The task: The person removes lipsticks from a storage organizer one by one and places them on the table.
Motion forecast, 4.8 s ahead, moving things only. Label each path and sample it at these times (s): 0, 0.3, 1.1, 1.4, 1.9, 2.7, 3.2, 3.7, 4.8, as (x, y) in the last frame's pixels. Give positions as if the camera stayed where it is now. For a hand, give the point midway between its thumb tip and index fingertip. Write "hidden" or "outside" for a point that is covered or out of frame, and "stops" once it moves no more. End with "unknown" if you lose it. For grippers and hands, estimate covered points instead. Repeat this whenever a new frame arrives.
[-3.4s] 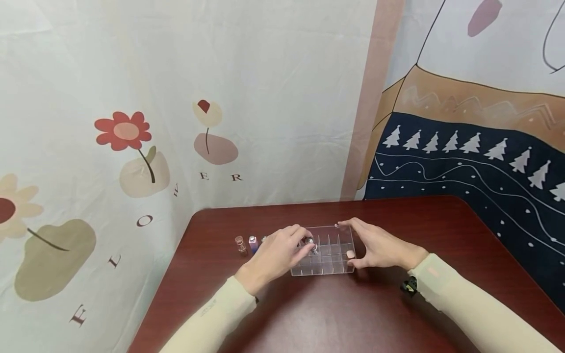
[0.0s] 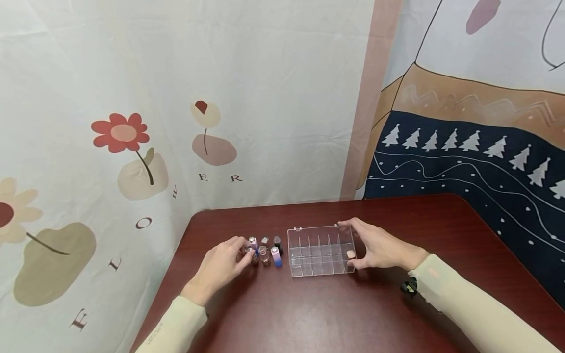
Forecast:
left hand: (240, 253) (240, 254) (241, 247) (251, 244) (284, 243) (324, 247) (337, 252) (343, 254) (344, 258)

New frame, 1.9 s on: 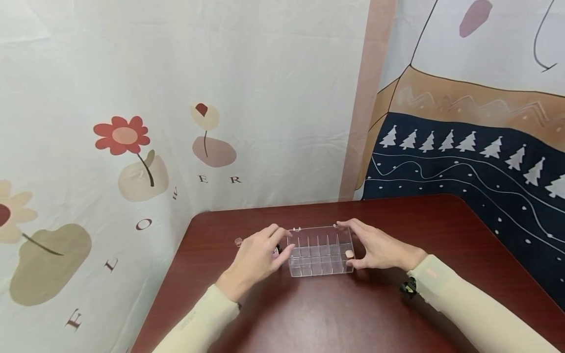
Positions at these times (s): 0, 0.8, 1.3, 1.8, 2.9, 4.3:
left hand: (283, 243) (322, 247) (335, 251) (342, 254) (343, 258) (333, 247)

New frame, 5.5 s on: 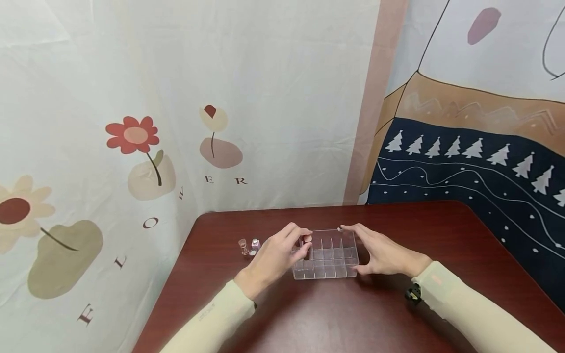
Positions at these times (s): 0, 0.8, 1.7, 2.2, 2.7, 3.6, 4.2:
dark lipstick with pale pink top: (308, 244) (283, 240) (253, 240) (241, 244) (241, 253) (242, 257) (243, 260)
left hand: (301, 242) (276, 239) (244, 239) (233, 243) (232, 252) (234, 257) (235, 246)

